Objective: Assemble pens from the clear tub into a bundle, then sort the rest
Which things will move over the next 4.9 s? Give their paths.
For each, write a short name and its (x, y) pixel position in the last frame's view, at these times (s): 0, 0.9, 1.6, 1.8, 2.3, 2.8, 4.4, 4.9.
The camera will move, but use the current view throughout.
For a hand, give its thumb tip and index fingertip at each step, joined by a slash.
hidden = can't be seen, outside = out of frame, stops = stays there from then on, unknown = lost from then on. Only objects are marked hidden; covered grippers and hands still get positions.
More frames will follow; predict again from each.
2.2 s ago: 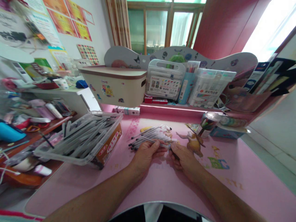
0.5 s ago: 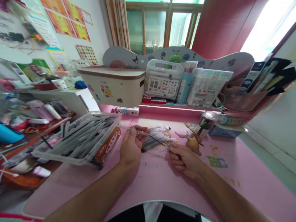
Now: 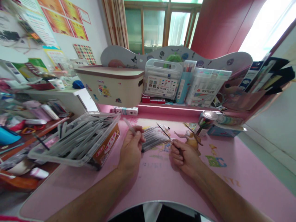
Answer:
translucent grey pen: (132, 130) (159, 157) (145, 130) (102, 115) hidden hidden hidden hidden
thin black pen refill: (166, 135) (158, 170) hidden hidden hidden hidden hidden hidden
left hand: (143, 133)/(142, 130) (164, 151)/(167, 150) (152, 140)/(153, 142) (112, 126)/(114, 126) (89, 125)/(90, 123) unknown
right hand: (171, 141)/(176, 147) (163, 154)/(158, 158) (172, 145)/(169, 145) (172, 148)/(169, 146) (172, 148)/(169, 148) (172, 149)/(168, 150) (167, 151)/(162, 151) (161, 153)/(154, 152)

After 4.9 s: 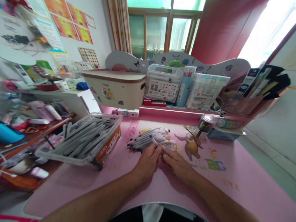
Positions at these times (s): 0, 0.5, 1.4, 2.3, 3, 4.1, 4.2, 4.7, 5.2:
translucent grey pen: (158, 147) (158, 147) (153, 168) (157, 145) (156, 144) (152, 142) (152, 143) (140, 138) (156, 150)
right hand: (161, 155)/(154, 154) (160, 154)/(152, 152) (168, 145)/(174, 158) (169, 144)/(169, 150) (166, 148)/(168, 151) (171, 154)/(170, 149) (169, 152)/(168, 152) (173, 179)/(178, 182) (163, 165)/(165, 165)

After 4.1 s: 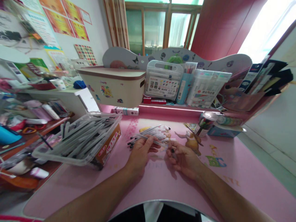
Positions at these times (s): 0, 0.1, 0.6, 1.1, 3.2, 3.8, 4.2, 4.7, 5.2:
translucent grey pen: (153, 141) (153, 141) (140, 137) (157, 148) (144, 147) hidden hidden hidden hidden
thin black pen refill: hidden hidden (157, 159) (162, 163) (149, 132) hidden hidden hidden hidden
left hand: (155, 137)/(157, 141) (156, 138)/(158, 143) (137, 129)/(141, 130) (162, 145)/(163, 147) (151, 136)/(150, 145) (95, 126)/(94, 122) (91, 129)/(93, 114) (150, 157)/(161, 151) (157, 156)/(159, 155)
right hand: (172, 152)/(171, 147) (170, 150)/(169, 150) (174, 177)/(179, 179) (164, 163)/(166, 163) (169, 148)/(167, 144) (167, 154)/(165, 148) (168, 153)/(165, 148) (170, 150)/(167, 145) (171, 152)/(166, 146)

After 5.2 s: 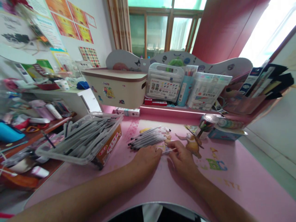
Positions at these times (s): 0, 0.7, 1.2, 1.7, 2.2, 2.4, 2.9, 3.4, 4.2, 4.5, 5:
translucent grey pen: (166, 152) (169, 140) (170, 138) (167, 139) (157, 148) (157, 149) (158, 166) (158, 153) (156, 147) stops
pile of grey pens with black caps: (148, 139) (151, 137) (152, 139) (153, 143) (147, 142) stops
left hand: (157, 158)/(159, 157) (156, 143)/(149, 126) (153, 148)/(151, 135) (164, 149)/(161, 136) (163, 148)/(163, 152) (162, 148)/(162, 152) (167, 159)/(170, 157) (166, 155)/(167, 148) (158, 143)/(160, 147) stops
right hand: (171, 153)/(166, 148) (173, 146)/(170, 149) (174, 144)/(171, 148) (171, 147)/(166, 151) (164, 156)/(162, 163) (163, 156)/(162, 163) (172, 142)/(175, 155) (172, 142)/(177, 155) (168, 148)/(172, 155) (169, 146)/(172, 156) (167, 149)/(171, 156)

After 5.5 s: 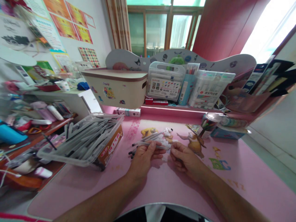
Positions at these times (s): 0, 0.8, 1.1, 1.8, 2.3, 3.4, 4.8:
translucent grey pen: (154, 146) (125, 134) (151, 145) (161, 164) (160, 165) (69, 120) hidden
thin black pen refill: hidden (169, 138) (165, 160) (163, 173) (163, 173) hidden hidden
left hand: (158, 141)/(161, 145) (139, 133)/(142, 135) (159, 143)/(159, 152) (160, 149)/(170, 151) (162, 153)/(167, 156) (87, 121)/(86, 121) (170, 157)/(167, 151)
right hand: (170, 150)/(174, 153) (177, 144)/(182, 151) (169, 154)/(171, 157) (166, 161)/(161, 162) unknown

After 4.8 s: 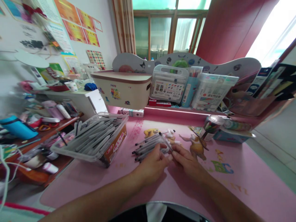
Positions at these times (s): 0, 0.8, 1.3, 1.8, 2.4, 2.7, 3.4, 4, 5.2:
translucent grey pen: hidden (160, 147) (160, 148) (161, 149) (159, 171) (159, 160) (158, 145) stops
left hand: (172, 157)/(170, 151) (165, 147)/(166, 153) (165, 148)/(165, 154) (164, 147)/(164, 151) (173, 159)/(168, 171) (169, 151)/(172, 154) (166, 145)/(166, 145) (166, 144)/(167, 146) (162, 141)/(162, 144)

